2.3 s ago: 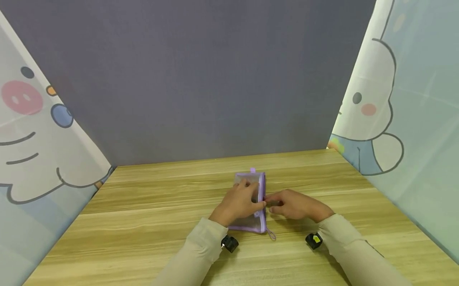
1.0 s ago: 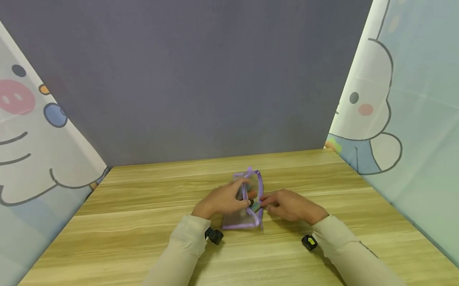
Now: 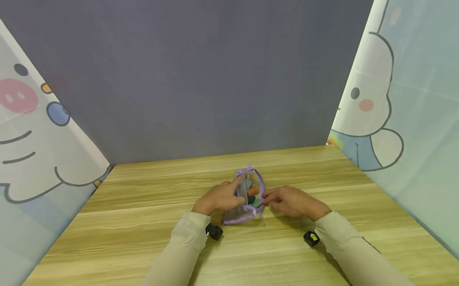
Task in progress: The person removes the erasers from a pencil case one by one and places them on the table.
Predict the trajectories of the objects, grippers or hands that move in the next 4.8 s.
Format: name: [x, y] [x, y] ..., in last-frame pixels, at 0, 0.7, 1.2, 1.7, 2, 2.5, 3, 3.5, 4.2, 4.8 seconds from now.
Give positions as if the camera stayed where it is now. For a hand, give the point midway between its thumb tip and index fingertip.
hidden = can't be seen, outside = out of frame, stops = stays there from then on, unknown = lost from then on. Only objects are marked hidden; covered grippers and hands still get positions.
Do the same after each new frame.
purple mesh pencil case: [247, 199] [251, 201] [253, 202] [254, 202] [257, 205] [256, 205] stops
black eraser: [251, 199] [256, 201] [259, 202] stops
left hand: [245, 188] [249, 195] [252, 195] [252, 196] [252, 203] [253, 198] [248, 197] [250, 198] [250, 192] [247, 196]

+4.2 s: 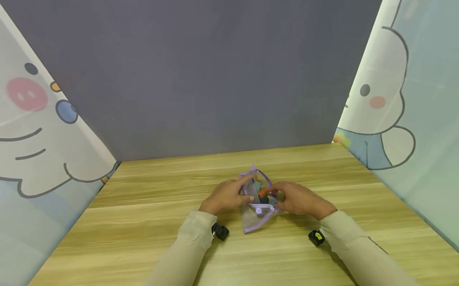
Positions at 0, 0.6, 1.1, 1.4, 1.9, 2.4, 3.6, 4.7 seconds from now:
right hand: [270, 204] [272, 204] [271, 201] [269, 195] [262, 194] stops

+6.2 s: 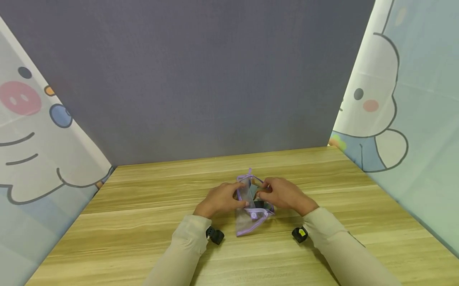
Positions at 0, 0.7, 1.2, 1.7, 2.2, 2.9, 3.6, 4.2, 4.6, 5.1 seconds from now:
green and orange eraser: [260, 189] [263, 188] [265, 187] [272, 184] [278, 181] [285, 177] [288, 173] [291, 170] [294, 169] [295, 170]
right hand: [260, 196] [263, 191] [266, 191] [273, 189] [280, 185] [287, 179] [290, 176] [294, 174] [296, 173] [298, 172]

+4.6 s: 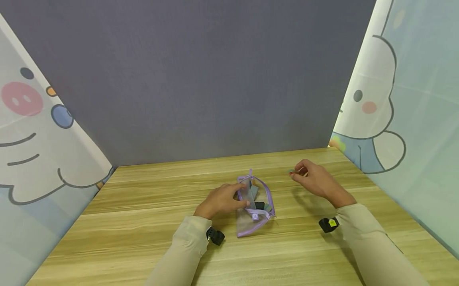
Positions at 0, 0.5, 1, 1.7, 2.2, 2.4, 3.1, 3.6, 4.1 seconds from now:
green and orange eraser: [294, 171] [296, 172] [298, 172] [304, 175] [308, 177] [309, 178] stops
right hand: [297, 174] [299, 174] [300, 174] [305, 177] [309, 180] [309, 182] [312, 184] stops

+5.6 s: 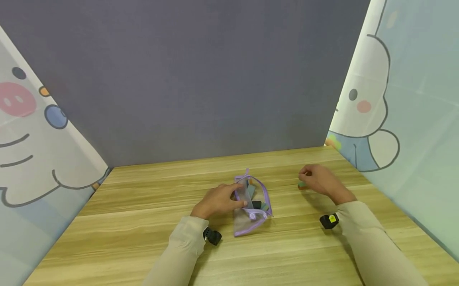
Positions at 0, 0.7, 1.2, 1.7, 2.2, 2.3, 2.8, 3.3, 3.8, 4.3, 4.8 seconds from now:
right hand: [301, 177] [288, 182] [280, 185] [273, 190] [267, 196] [267, 197] [264, 200] [264, 203] [261, 209] stops

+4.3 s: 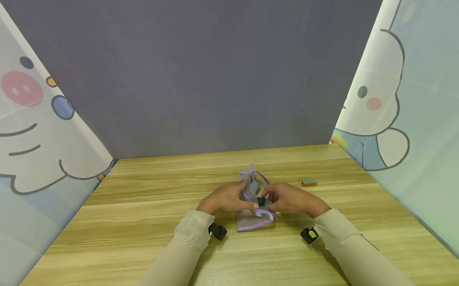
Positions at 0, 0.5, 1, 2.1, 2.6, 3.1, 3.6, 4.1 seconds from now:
right hand: [265, 208] [262, 206] [265, 203] [266, 197] [268, 194] [264, 195] stops

